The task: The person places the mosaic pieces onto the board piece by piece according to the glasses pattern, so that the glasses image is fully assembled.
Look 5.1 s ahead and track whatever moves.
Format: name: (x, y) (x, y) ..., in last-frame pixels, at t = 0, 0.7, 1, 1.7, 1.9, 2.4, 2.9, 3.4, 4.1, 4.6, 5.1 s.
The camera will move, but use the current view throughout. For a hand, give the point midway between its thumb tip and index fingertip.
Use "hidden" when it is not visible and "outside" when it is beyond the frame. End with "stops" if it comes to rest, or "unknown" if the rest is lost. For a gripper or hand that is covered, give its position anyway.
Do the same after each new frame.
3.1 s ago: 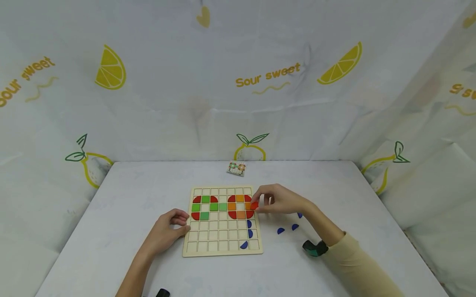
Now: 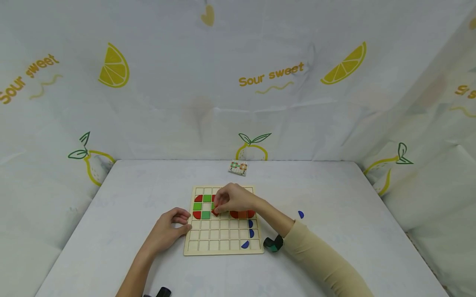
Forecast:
right hand: (220, 211) (220, 215) (220, 215) (231, 203) (236, 203) (254, 197) (274, 206) (283, 225) (288, 235) stops

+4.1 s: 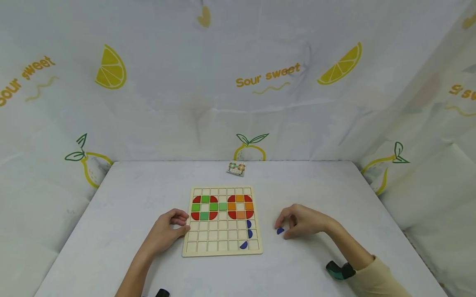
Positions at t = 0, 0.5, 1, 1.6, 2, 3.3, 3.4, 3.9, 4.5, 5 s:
blue semicircle mosaic piece: (280, 230) (280, 231) (278, 229) (255, 216) (231, 215) (196, 225) stops
right hand: (286, 235) (286, 234) (284, 232) (261, 219) (237, 218) (200, 228) (200, 228) (200, 226) (206, 221) (228, 217)

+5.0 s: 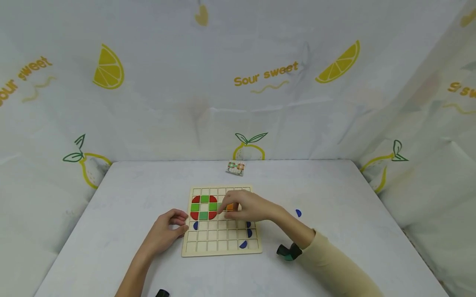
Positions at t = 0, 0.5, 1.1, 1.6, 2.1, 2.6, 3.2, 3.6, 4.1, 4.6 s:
blue semicircle mosaic piece: (296, 227) (296, 227) (296, 227) (296, 227) (297, 228) (295, 227) (271, 217) (246, 216) (220, 217) (200, 228)
right hand: (227, 217) (260, 217) (289, 227) (301, 229) (303, 230) (303, 231) (277, 221) (252, 219) (225, 220) (205, 231)

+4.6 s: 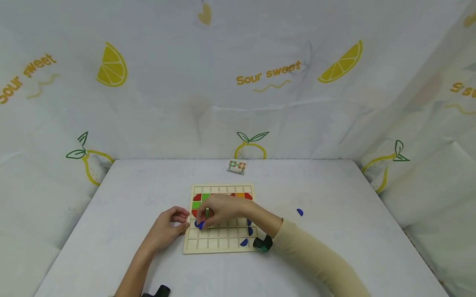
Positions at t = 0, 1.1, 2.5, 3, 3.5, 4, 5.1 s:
blue semicircle mosaic piece: (201, 225) (196, 234) stops
blue semicircle mosaic piece: (300, 212) (300, 212) (300, 212) (300, 212) (300, 212) (300, 211) (290, 206)
right hand: (206, 229) (202, 235) (258, 208) (286, 208) (303, 212) (305, 215) (295, 211)

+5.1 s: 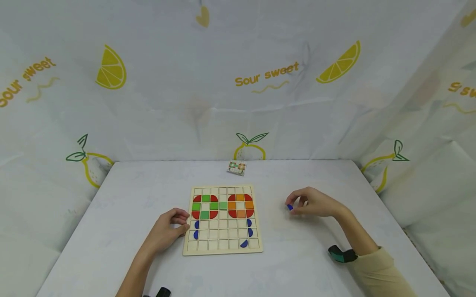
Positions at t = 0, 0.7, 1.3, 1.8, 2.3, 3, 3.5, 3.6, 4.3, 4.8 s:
blue semicircle mosaic piece: (290, 207) (264, 203) (239, 208) (222, 215) (204, 235) (203, 235) (202, 234) (201, 234) (199, 234) (201, 240)
right hand: (295, 211) (268, 206) (243, 212) (226, 220) (218, 224) (208, 237) (208, 236) (207, 237) (207, 237) (206, 241)

